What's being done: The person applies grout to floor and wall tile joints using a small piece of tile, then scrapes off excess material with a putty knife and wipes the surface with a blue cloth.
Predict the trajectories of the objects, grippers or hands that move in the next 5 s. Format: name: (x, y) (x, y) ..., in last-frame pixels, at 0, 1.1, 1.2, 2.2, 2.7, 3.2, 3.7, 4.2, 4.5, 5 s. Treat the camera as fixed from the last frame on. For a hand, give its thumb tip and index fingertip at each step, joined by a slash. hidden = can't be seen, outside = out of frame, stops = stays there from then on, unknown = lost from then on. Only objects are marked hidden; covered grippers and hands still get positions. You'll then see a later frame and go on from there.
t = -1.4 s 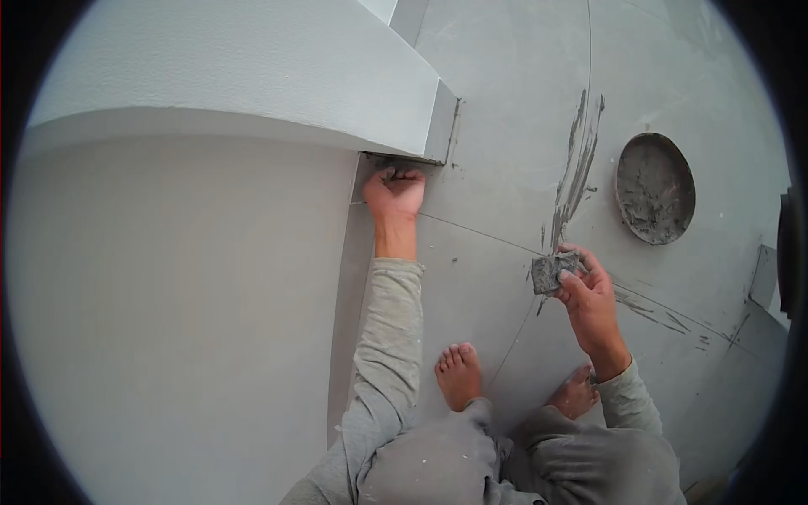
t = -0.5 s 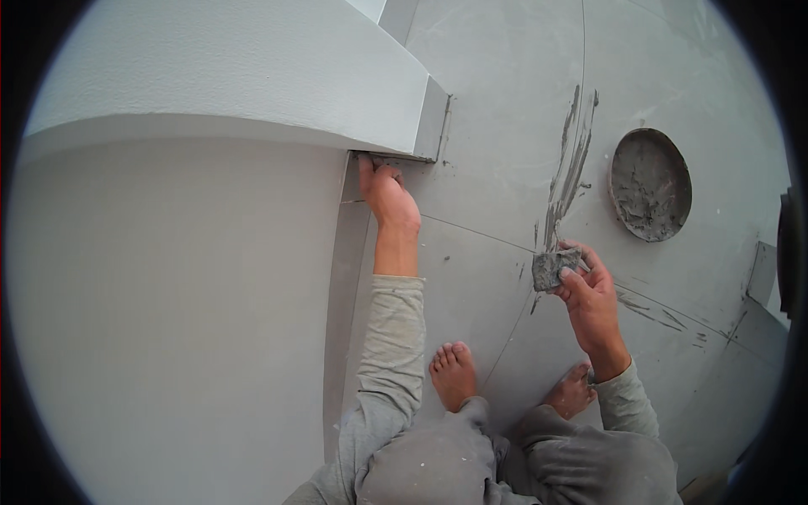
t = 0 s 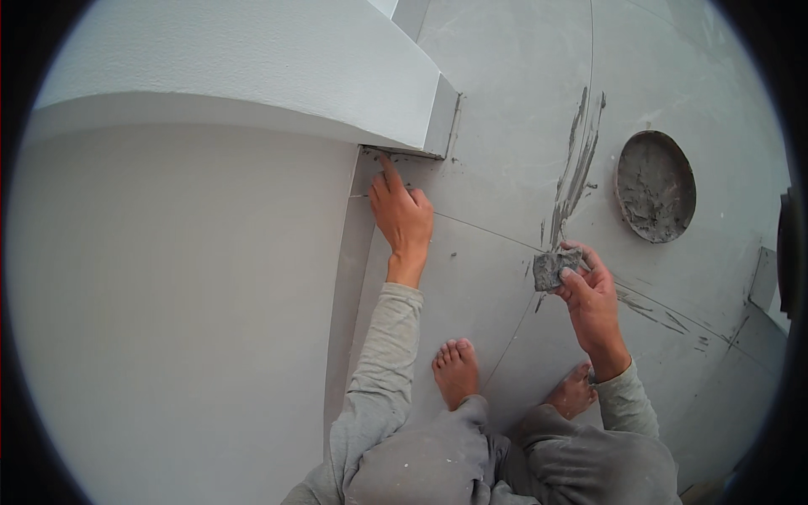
small grout-covered rectangular scraper: (557, 269) (558, 267) (557, 267) (558, 270) (558, 270) (558, 269) (554, 267) (542, 266) stops
left hand: (408, 192)/(381, 160) (406, 188)/(383, 155) (406, 188)/(384, 156) (410, 175)/(374, 147) (411, 187)/(384, 163) (385, 165)/(378, 167) (403, 181)/(394, 164) (536, 295)/(528, 243) (533, 293)/(533, 253) (532, 295)/(520, 258)
right hand: (564, 269)/(562, 243) (565, 268)/(564, 241) (565, 268)/(563, 241) (565, 271)/(563, 244) (565, 270)/(563, 244) (564, 270)/(561, 243) (561, 267)/(558, 241) (556, 266)/(547, 242) stops

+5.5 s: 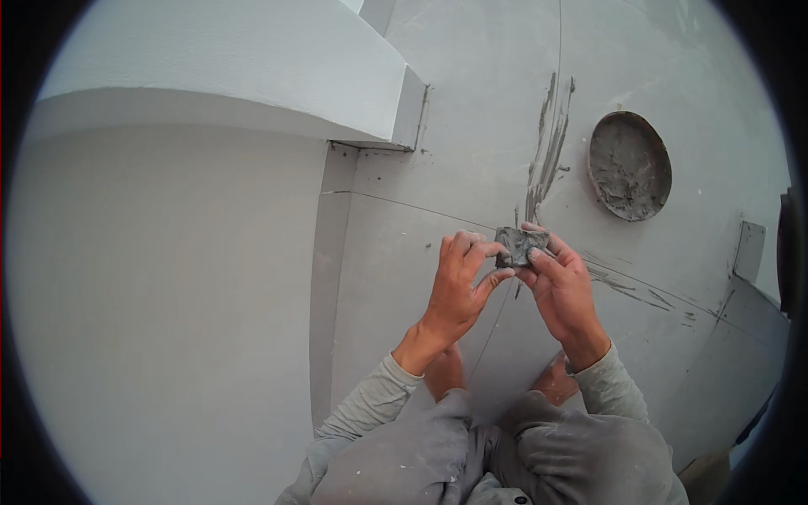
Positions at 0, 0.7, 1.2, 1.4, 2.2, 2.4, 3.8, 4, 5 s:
small grout-covered rectangular scraper: (520, 247) (534, 238) (539, 237) (539, 238) stops
left hand: (513, 277)/(498, 250) (354, 157)/(353, 153) (365, 153)/(351, 133) (372, 157)/(359, 141) (376, 178)/(341, 149) (376, 176)/(339, 148) (385, 179)/(357, 153) (389, 178)/(355, 155) (372, 176)/(354, 155)
right hand: (534, 248)/(523, 225) (547, 241)/(538, 218) stops

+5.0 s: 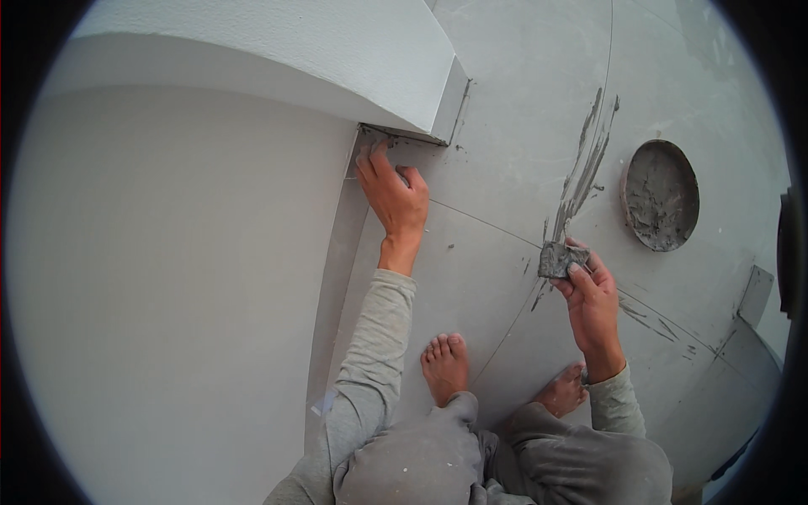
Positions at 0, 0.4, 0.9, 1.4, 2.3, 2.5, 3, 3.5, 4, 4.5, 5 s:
left hand: (400, 166)/(385, 141) (404, 164)/(364, 132) (401, 162)/(368, 130) (404, 170)/(365, 135) (409, 168)/(384, 137) (411, 173)/(387, 141) (398, 181)/(386, 152) (392, 146)/(389, 150) (402, 168)/(388, 151) (406, 171)/(390, 136) (403, 189)/(400, 148)

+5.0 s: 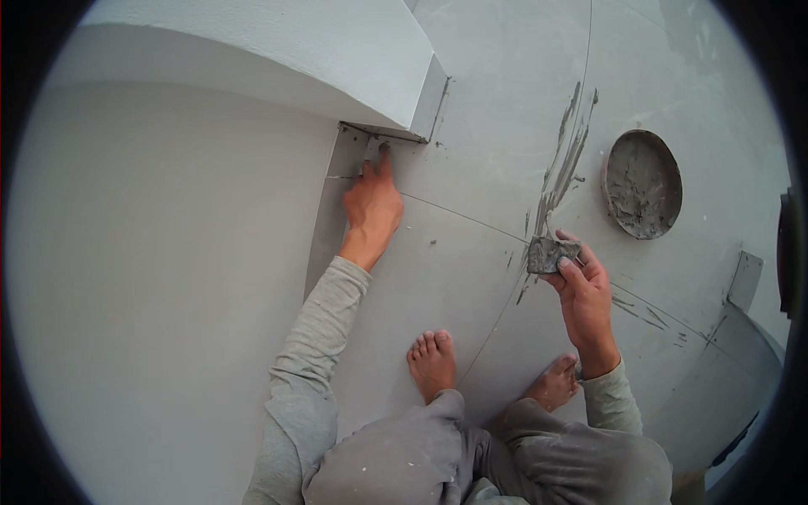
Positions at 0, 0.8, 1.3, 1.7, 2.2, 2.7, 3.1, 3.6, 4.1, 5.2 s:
small grout-covered rectangular scraper: (552, 255) (536, 252) (546, 257) (513, 267) (509, 277) (577, 246) (640, 255) (625, 201) (639, 213) (381, 176)
left hand: (384, 188)/(380, 147) (381, 176)/(369, 135) (360, 229)/(353, 192) (504, 297)/(496, 246) (499, 299)/(499, 272) (373, 184)/(365, 141) (351, 225)/(350, 185) (595, 192)/(573, 154) (581, 196)/(564, 177) (373, 348)/(363, 329)
right hand: (564, 259)/(556, 232) (547, 254)/(539, 225) (557, 259)/(548, 231) (528, 269)/(518, 241) (525, 281)/(510, 261) (588, 253)/(583, 230) (644, 258)/(647, 238) (636, 212)/(636, 195) (633, 228)/(628, 205) (401, 172)/(381, 174)

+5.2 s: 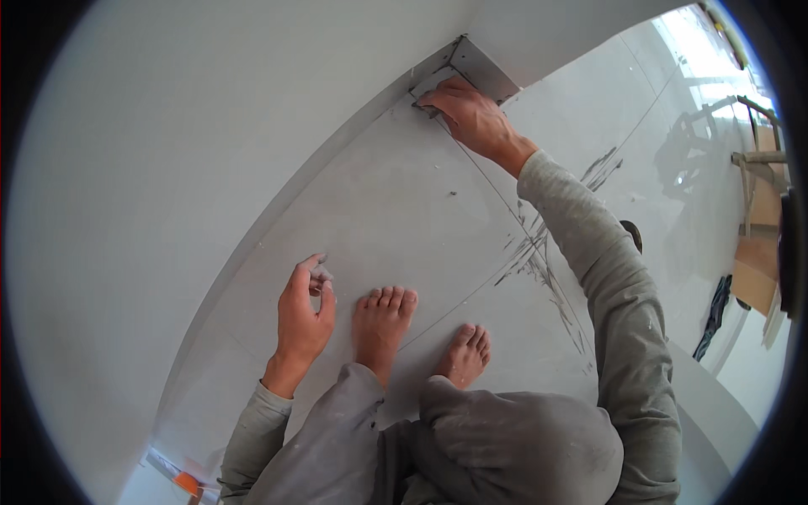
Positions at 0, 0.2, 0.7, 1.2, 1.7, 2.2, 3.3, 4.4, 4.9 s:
small grout-covered rectangular scraper: (428, 105) (423, 99) (472, 159) (530, 240) (422, 98) (492, 182) (433, 92) (508, 180) (463, 126)
left hand: (327, 282)/(323, 255) (311, 297)/(305, 271) (328, 292)/(323, 263) (338, 299)/(332, 269) (321, 305)/(310, 276) (322, 301)/(313, 270) (312, 303)/(302, 274) (322, 284)/(315, 252) (338, 275)/(333, 244)
right hand: (449, 114)/(431, 103) (442, 102)/(422, 96) (486, 167)/(472, 158) (545, 252)/(531, 245) (437, 107)/(422, 96) (505, 204)/(493, 191) (464, 97)/(439, 89) (517, 179)/(503, 173) (474, 124)/(459, 119)

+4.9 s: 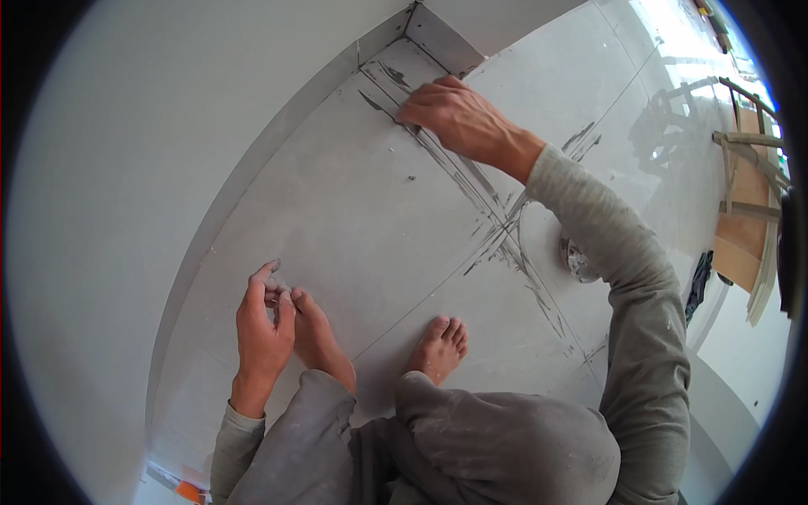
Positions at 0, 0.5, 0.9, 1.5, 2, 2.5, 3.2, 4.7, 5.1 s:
small grout-covered rectangular scraper: (409, 121) (511, 236) (494, 217) (448, 283) (472, 268) (389, 360) (479, 306) (576, 142) (526, 193)
left hand: (285, 295)/(277, 263) (284, 282)/(277, 249) (292, 274)/(285, 239) (331, 242)/(333, 205) (394, 177)/(400, 144) (351, 222)/(354, 183) (330, 250)/(334, 213) (331, 247)/(333, 211) (336, 243)/(338, 207)
right hand: (421, 119)/(405, 114) (519, 251)/(506, 239) (510, 238)/(493, 218) (461, 303)/(453, 274) (477, 290)/(479, 255) (402, 371)/(399, 347) (479, 317)/(489, 300) (583, 152)/(580, 137) (536, 210)/(534, 184)

